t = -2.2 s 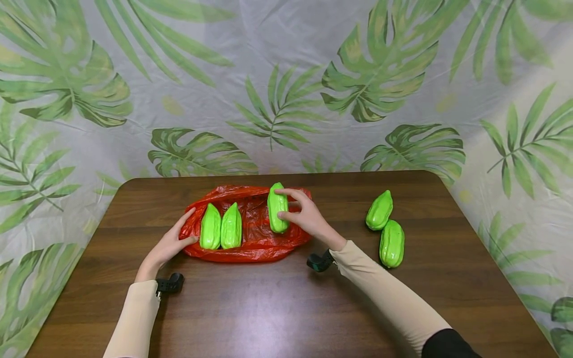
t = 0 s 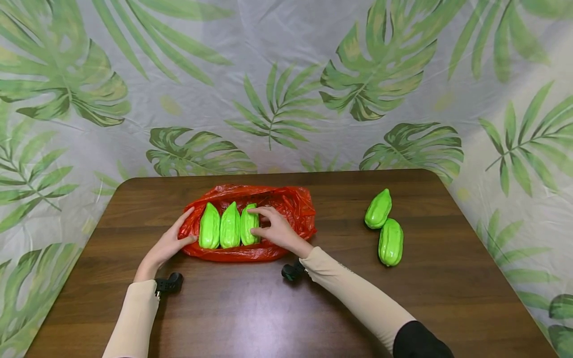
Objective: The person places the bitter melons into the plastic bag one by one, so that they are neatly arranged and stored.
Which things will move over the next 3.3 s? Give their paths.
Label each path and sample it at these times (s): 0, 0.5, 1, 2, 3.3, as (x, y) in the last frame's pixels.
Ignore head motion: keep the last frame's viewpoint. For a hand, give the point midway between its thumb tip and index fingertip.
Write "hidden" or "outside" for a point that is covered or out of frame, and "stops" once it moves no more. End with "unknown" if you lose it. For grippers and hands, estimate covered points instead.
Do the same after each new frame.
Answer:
right hand: (254, 219) (262, 213) (275, 206) (304, 191) (347, 190)

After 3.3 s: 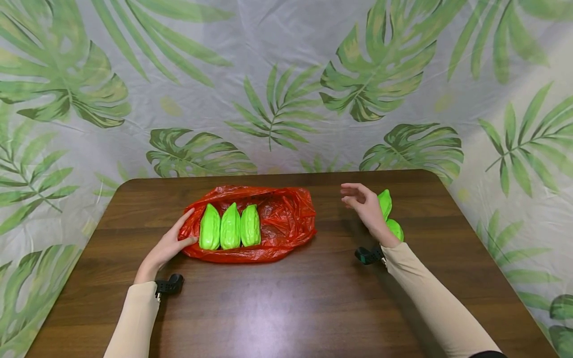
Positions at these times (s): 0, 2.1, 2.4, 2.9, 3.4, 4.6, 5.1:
green bitter melon: (381, 207) (370, 213) (365, 213) (358, 213) (352, 212) (343, 204) (335, 201)
right hand: (347, 191) (375, 198) (368, 201) (357, 203) (350, 201) (344, 193) (337, 189)

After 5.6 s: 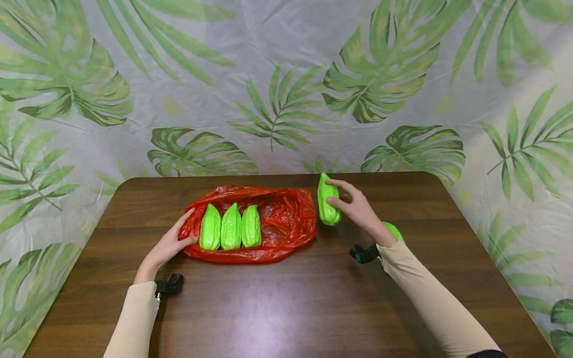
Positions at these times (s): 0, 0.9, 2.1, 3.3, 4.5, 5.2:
green bitter melon: (329, 201) (304, 203) (277, 216) (271, 223) stops
right hand: (330, 189) (305, 193) (278, 208) (270, 216) (304, 202) (329, 201)

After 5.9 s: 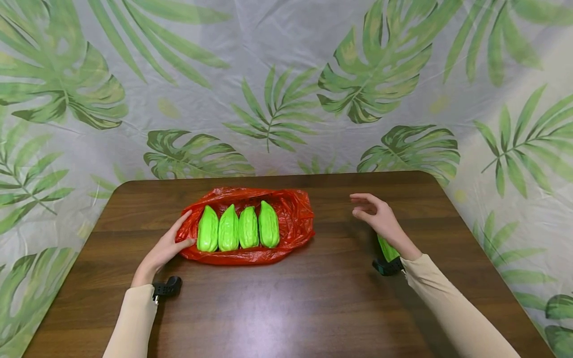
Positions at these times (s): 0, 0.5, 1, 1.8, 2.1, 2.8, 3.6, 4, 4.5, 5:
green bitter melon: (390, 247) (390, 247) (390, 247) (363, 232) (355, 230) (350, 232) (348, 227) (343, 221) (334, 215) (322, 209)
right hand: (354, 203) (368, 204) (376, 215) (359, 204) (355, 204) (350, 217) (345, 214) (342, 208) (333, 203) (321, 199)

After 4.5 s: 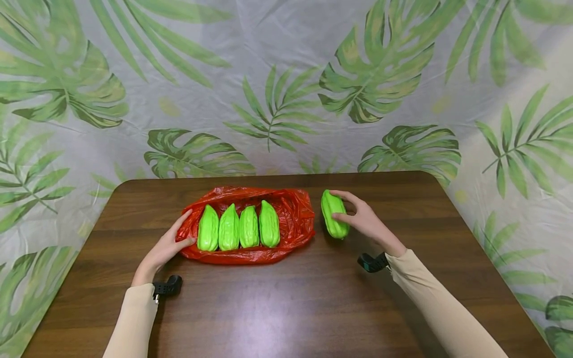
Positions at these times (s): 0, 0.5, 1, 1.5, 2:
green bitter melon: (335, 215) (322, 209) (308, 209) (298, 212) (293, 217)
right hand: (334, 202) (322, 198) (308, 198) (297, 202) (291, 207)

